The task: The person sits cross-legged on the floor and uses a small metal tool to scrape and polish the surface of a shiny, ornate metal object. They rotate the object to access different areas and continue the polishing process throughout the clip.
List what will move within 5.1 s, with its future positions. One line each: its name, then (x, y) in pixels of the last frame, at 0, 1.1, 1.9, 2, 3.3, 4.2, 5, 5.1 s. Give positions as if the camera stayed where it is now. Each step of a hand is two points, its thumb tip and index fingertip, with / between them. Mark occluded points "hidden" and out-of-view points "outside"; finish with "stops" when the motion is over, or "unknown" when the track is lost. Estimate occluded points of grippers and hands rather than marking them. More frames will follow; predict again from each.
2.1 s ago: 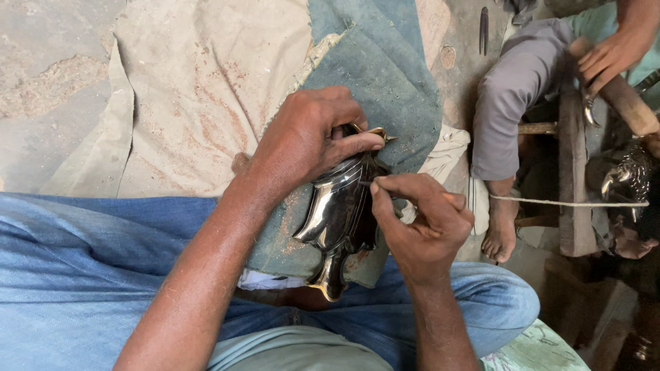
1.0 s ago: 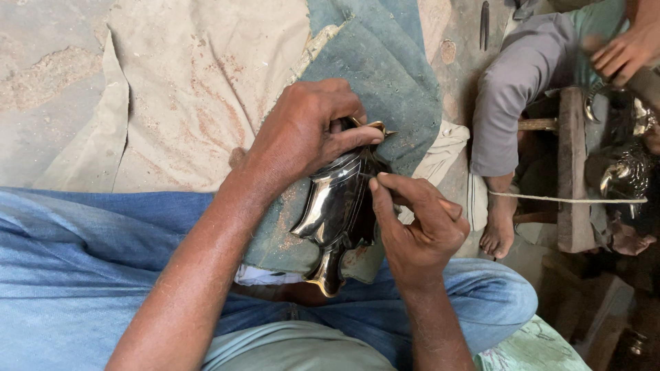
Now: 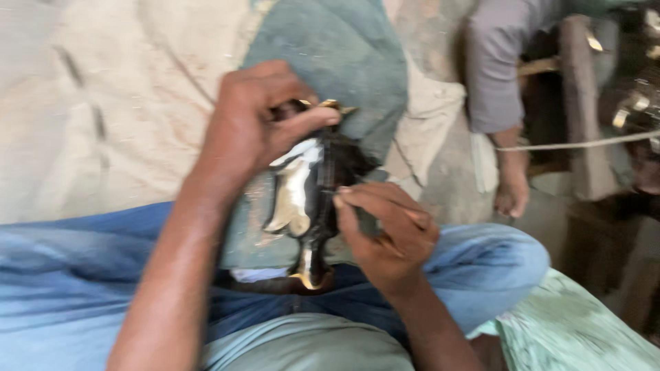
shiny dark ornate metal vase: (315, 191) (295, 190) (299, 191) (301, 191) (288, 186) (298, 191) (332, 221) (326, 228)
small thin metal scraping tool: (334, 190) (316, 185) (318, 204) (318, 206) (303, 156) (307, 209) (395, 218) (393, 215)
left hand: (334, 120)/(311, 106) (320, 118)/(295, 101) (327, 120)/(300, 104) (327, 119)/(301, 104) (316, 114)/(290, 97) (320, 120)/(298, 105) (289, 163)/(258, 183) (270, 183)/(246, 212)
right hand: (339, 199)/(349, 193) (324, 192)/(328, 185) (327, 213)/(329, 208) (328, 217)/(330, 215) (312, 163)/(314, 152) (314, 216)/(319, 212) (406, 224)/(414, 214) (400, 222)/(410, 211)

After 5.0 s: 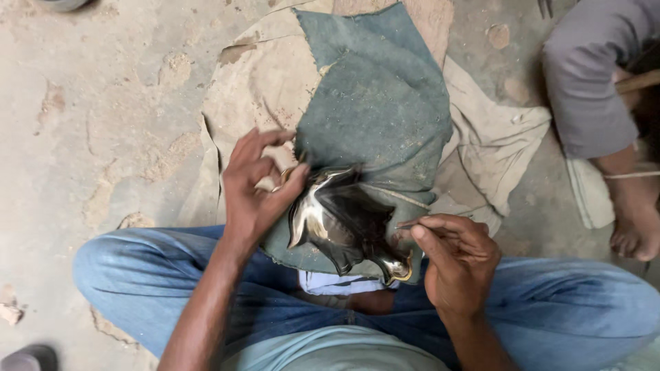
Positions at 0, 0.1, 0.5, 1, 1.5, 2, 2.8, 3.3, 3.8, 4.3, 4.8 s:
shiny dark ornate metal vase: (340, 222) (337, 229) (318, 249) (316, 262) (335, 259) (328, 260) (321, 262) (322, 264) (327, 263) (328, 266) (334, 266)
small thin metal scraping tool: (407, 225) (406, 221) (369, 199) (314, 179) (387, 182) (350, 232) (329, 231) (330, 240) (333, 242) (334, 253) (338, 261)
left hand: (303, 170)/(277, 185) (289, 187)/(268, 209) (265, 261)/(250, 281) (302, 330)/(301, 310) (370, 317)/(376, 303) (368, 308)/(378, 295) (357, 313)/(364, 305) (359, 319)/(367, 309) (363, 319)/(369, 307) (368, 325)/(373, 314) (371, 325)/(375, 314)
right hand: (420, 231)/(426, 221) (415, 229)/(423, 218) (374, 202)/(379, 194) (317, 181)/(316, 175) (395, 185)/(398, 181) (360, 240)/(370, 229) (336, 239)/(342, 226) (339, 248)/(343, 238) (342, 248)/(345, 241) (343, 258)/(346, 252) (346, 266)/(351, 264)

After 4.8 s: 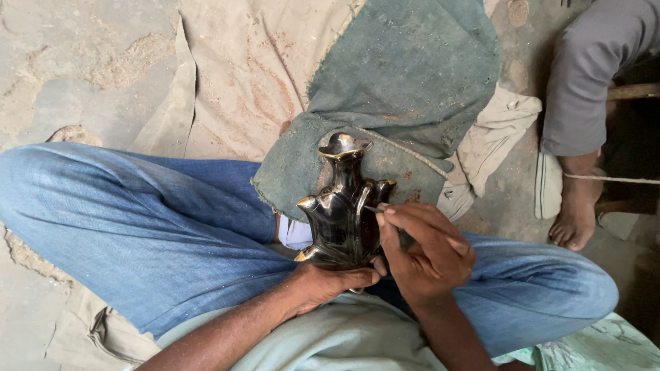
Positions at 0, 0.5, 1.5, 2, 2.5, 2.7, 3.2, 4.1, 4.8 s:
shiny dark ornate metal vase: (343, 215) (345, 215) (344, 216) (338, 215) (332, 214) stops
small thin metal scraping tool: (374, 209) (378, 209) (373, 220) (384, 197) (387, 190) (385, 189) (376, 211) stops
left hand: (378, 278)/(381, 268) (380, 279)/(383, 266) (378, 280)/(382, 269) (377, 272)/(381, 264) (368, 273)/(371, 261) (367, 272)/(371, 260) (367, 279)/(371, 270) stops
right hand: (380, 216)/(393, 214) (385, 216)/(395, 212) (379, 226)/(388, 224) (388, 206)/(402, 198) (392, 201)/(405, 191) (390, 198)/(402, 186) (382, 217)/(393, 213) (383, 217)/(397, 213) (381, 215)/(392, 208)

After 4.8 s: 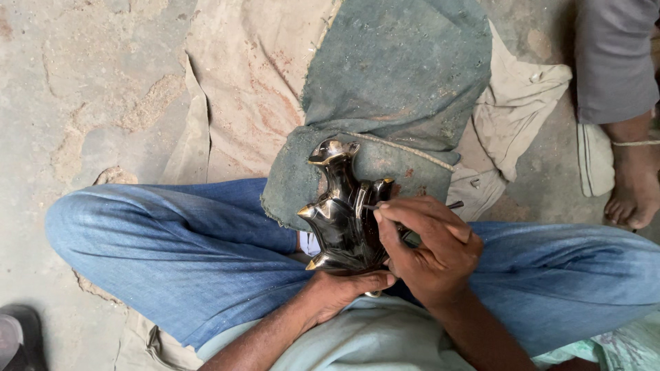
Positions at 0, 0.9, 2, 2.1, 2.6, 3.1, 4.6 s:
shiny dark ornate metal vase: (345, 217) (344, 218) (347, 220) (348, 220) (360, 221) (382, 228) (428, 62)
small thin metal scraping tool: (372, 207) (373, 222) (386, 229) (386, 232) (444, 264) (516, 305) hidden
left hand: (390, 279)/(392, 266) (388, 281)/(390, 267) (392, 282)/(395, 268) (394, 283)/(395, 269) (399, 282)/(402, 270) (425, 297)/(424, 289) (417, 151)/(413, 145)
right hand: (381, 214)/(389, 206) (381, 225)/(390, 220) (393, 235)/(402, 230) (394, 237)/(401, 234) (424, 326)/(426, 322) (531, 315)/(533, 307) (428, 83)/(448, 91)

